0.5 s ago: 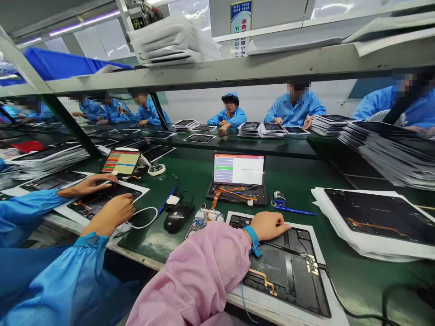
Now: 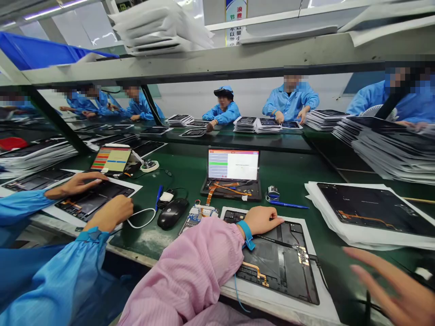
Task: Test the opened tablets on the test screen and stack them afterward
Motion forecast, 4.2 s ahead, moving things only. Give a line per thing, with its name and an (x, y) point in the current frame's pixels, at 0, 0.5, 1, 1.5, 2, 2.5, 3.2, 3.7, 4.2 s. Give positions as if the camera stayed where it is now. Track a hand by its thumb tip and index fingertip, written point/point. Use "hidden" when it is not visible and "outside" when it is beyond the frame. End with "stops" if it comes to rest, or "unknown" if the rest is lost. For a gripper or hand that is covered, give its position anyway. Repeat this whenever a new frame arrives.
black cable with angled plug: (315, 259) (311, 259) (322, 251) (318, 251) (315, 258) (309, 256) (315, 258) stops

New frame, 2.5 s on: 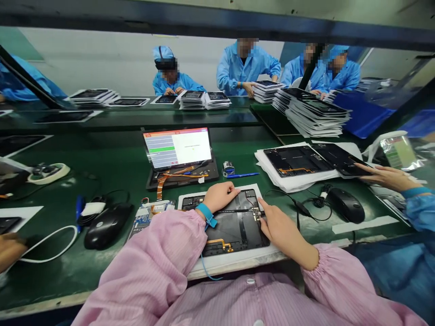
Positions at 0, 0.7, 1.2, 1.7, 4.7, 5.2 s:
left hand: (241, 190)/(233, 194) (242, 191)/(235, 194) (242, 192)/(234, 195) (241, 192)/(234, 195) (166, 159)/(156, 155) (166, 157)/(154, 154)

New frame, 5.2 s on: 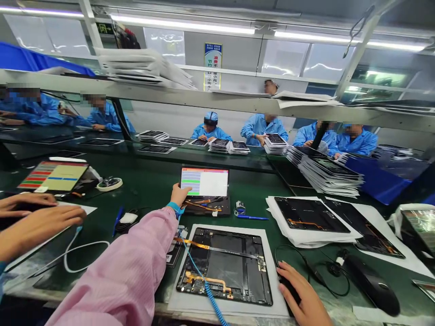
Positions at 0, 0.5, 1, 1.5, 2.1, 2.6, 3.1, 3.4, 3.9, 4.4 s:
blue pen: (253, 217) (253, 217) (253, 217) (253, 217) (288, 233) (284, 251) (282, 249) (280, 251) (281, 252) (286, 252)
orange flex ribbon cable: (197, 244) (197, 244) (197, 244) (175, 228) (175, 227) (172, 230) (170, 231) (169, 231) (170, 230) (168, 232)
left hand: (191, 188)/(183, 184) (192, 189)/(183, 181) (184, 188)/(174, 181) (230, 233)/(229, 233) (216, 243)/(212, 244) (209, 243)/(210, 246) (206, 242)/(208, 245) (208, 242)/(210, 245) (210, 240)/(209, 244) (210, 238)/(209, 243)
right hand: (282, 290)/(277, 273) (282, 290)/(278, 273) (283, 292)/(278, 273) (293, 270)/(287, 256) (267, 227)/(268, 226) (264, 245)/(265, 248) (263, 243)/(263, 247) (263, 244)/(263, 247) (263, 246)/(263, 249) (265, 246)/(265, 250)

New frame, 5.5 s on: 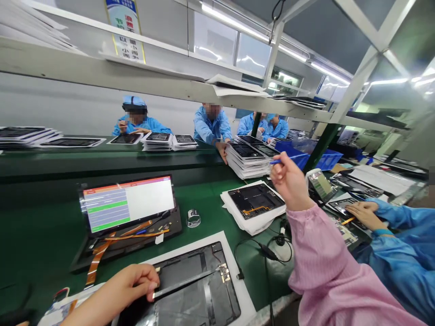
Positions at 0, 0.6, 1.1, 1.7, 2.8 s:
blue pen: (277, 162) (246, 232) (207, 221) (201, 213) (201, 213)
orange flex ribbon cable: (73, 306) (75, 305) (73, 307) (71, 310) (130, 281)
left hand: (160, 282)/(154, 292) (164, 281)/(156, 288) (164, 279)/(157, 287) (165, 278)/(157, 284) (102, 254)/(106, 240)
right hand: (285, 154)/(275, 162) (231, 231)/(223, 223) (211, 217)/(205, 207) (190, 230)/(182, 217) (192, 225)/(186, 216)

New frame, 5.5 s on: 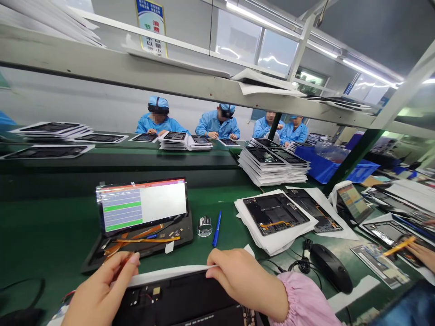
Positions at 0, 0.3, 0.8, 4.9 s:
opened black tablet on white sheet: (184, 302) (185, 302) (186, 302) (215, 187)
left hand: (141, 260)/(136, 262) (149, 270)/(141, 273) (152, 272)/(145, 274) (152, 261)/(153, 264)

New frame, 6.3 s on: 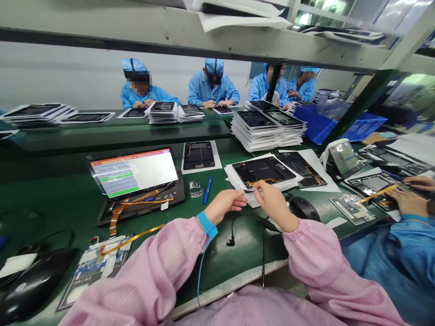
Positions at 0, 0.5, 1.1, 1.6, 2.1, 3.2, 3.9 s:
opened black tablet on white sheet: (262, 171) (267, 166) (244, 230) (188, 249) (172, 259) stops
orange flex ribbon cable: (135, 238) (135, 238) (135, 238) (167, 205) (125, 240) (128, 244) (130, 243)
left hand: (244, 192)/(246, 197) (249, 171)/(252, 169) (166, 241)/(168, 231) (136, 218)/(142, 214) (160, 236)/(164, 237) (160, 239)/(165, 242) (166, 239)/(171, 241)
right hand: (256, 189)/(253, 189) (253, 213)/(246, 202) (263, 205)/(259, 197) (217, 226)/(216, 223) (175, 249)/(174, 244) (175, 237)/(176, 237) (175, 236)/(175, 237)

